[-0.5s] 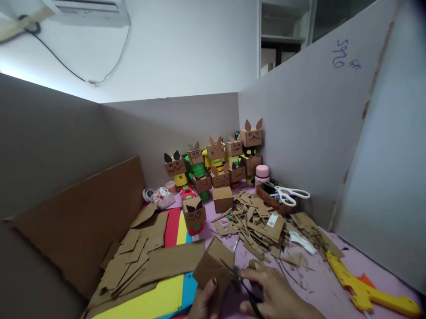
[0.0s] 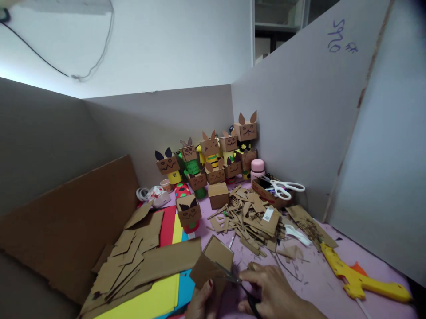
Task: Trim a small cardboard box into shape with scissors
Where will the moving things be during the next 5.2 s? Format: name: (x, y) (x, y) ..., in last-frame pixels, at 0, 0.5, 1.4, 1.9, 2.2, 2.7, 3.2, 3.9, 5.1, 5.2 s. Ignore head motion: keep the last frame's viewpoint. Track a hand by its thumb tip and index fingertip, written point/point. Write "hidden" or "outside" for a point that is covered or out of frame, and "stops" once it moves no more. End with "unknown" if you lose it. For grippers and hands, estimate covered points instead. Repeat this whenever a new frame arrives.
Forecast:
small brown cardboard box: (212, 266) (211, 265) (213, 265) (212, 265) (213, 265) (215, 266) (216, 267) (221, 267) (201, 273) (202, 275)
black-handled scissors: (240, 282) (240, 282) (241, 283) (241, 282) (240, 280) (242, 282) (241, 282) (244, 279) (255, 280) (250, 285)
left hand: (212, 280)/(210, 253) (209, 278)/(211, 254) (214, 280)/(214, 253) (213, 279)/(213, 255) (214, 280)/(218, 254) (212, 281)/(214, 254) (215, 281)/(217, 253) (223, 285)/(223, 254) (192, 281)/(212, 261) (196, 281)/(215, 264)
right hand: (242, 313)/(240, 292) (238, 307)/(241, 292) (245, 312)/(241, 291) (241, 308)/(248, 305) (243, 312)/(241, 292) (244, 305)/(245, 294) (245, 308)/(246, 296) (246, 307)/(245, 289) (238, 294)/(247, 287) (238, 303)/(245, 293)

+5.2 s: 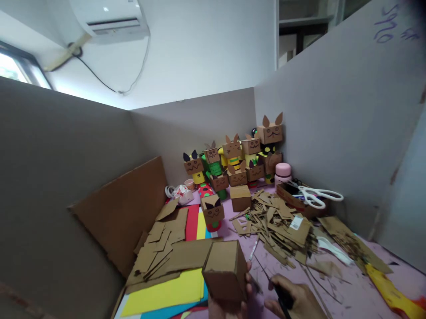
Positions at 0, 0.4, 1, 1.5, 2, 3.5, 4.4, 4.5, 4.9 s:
small brown cardboard box: (226, 270) (234, 275) (264, 264) stops
black-handled scissors: (277, 290) (277, 279) (290, 267) (286, 272) (285, 272) stops
left hand: (220, 274)/(238, 263) (218, 277)/(246, 267) (250, 274)/(271, 296) (247, 275)/(246, 276) (245, 274)/(249, 279) (251, 280)/(249, 269) (252, 280)/(253, 275) (253, 281)/(253, 277) (250, 277)/(252, 278)
right hand: (264, 305)/(271, 297) (268, 300)/(265, 280) (278, 274)/(275, 245) (271, 283)/(280, 248) stops

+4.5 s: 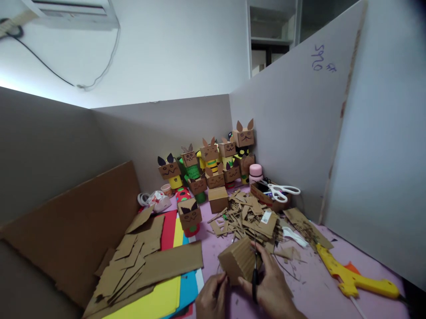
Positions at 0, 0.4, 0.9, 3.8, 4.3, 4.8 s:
small brown cardboard box: (238, 260) (237, 261) (238, 262) (240, 262) (241, 257) (243, 253)
black-handled scissors: (256, 269) (255, 269) (256, 269) (262, 274) (265, 268) (267, 262)
left hand: (228, 282)/(229, 278) (226, 279)/(228, 279) (222, 280)/(225, 275) (225, 281)/(229, 284) (232, 286)/(236, 292) (229, 281)/(227, 285)

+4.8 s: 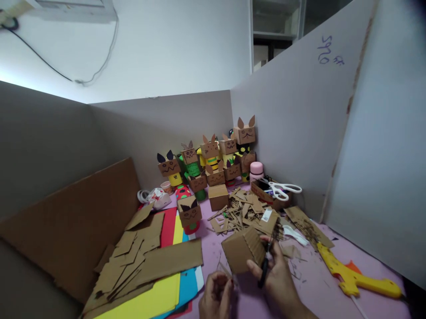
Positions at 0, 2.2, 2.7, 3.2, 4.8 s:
small brown cardboard box: (243, 251) (246, 250) (250, 245) (235, 270) (214, 264)
black-handled scissors: (268, 260) (273, 254) (277, 247) (265, 266) (242, 278)
right hand: (247, 261)/(260, 240) (258, 255)/(263, 239) (268, 246)/(262, 240) (256, 254)/(238, 257) (241, 311)/(240, 290)

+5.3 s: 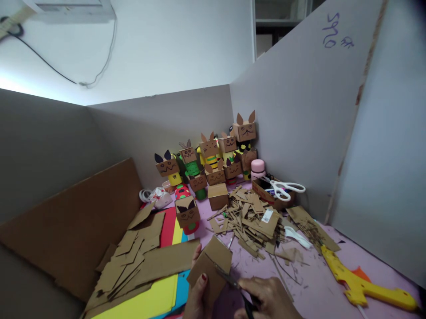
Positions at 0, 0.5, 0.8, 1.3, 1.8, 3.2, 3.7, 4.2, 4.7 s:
small brown cardboard box: (212, 268) (214, 269) (215, 269) (215, 268) (217, 268) (221, 270) (207, 274) (201, 283) (207, 272)
black-handled scissors: (238, 285) (239, 283) (240, 284) (240, 281) stops
right hand: (233, 318)/(238, 299) (234, 314)/(239, 290) (233, 314)/(242, 294) (237, 312)/(239, 283) (239, 314)/(246, 289) (239, 304)/(244, 292) (237, 305)/(238, 287) unknown

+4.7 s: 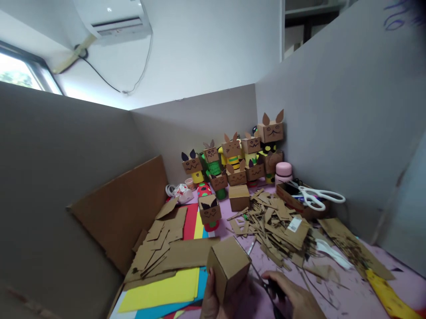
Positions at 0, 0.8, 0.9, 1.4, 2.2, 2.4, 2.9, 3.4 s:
small brown cardboard box: (228, 268) (239, 268) (238, 268) (235, 264) (248, 272) (249, 272) (254, 275) (248, 267)
black-handled scissors: (266, 284) (262, 288) (261, 287) (264, 284) (268, 286) (268, 287) (269, 285) (284, 279)
left hand: (212, 268)/(229, 264) (231, 277)/(229, 246) (231, 276)/(228, 246) (228, 271)/(224, 244) (247, 285)/(234, 246) (244, 285)/(237, 246) (250, 293)/(241, 250) (251, 281)/(225, 243)
right hand: outside/(259, 283) outside/(262, 302) outside/(263, 305) (271, 314)/(268, 292) (267, 309)/(277, 299) (267, 310)/(278, 304) (267, 305)/(279, 300) (266, 284)/(274, 274)

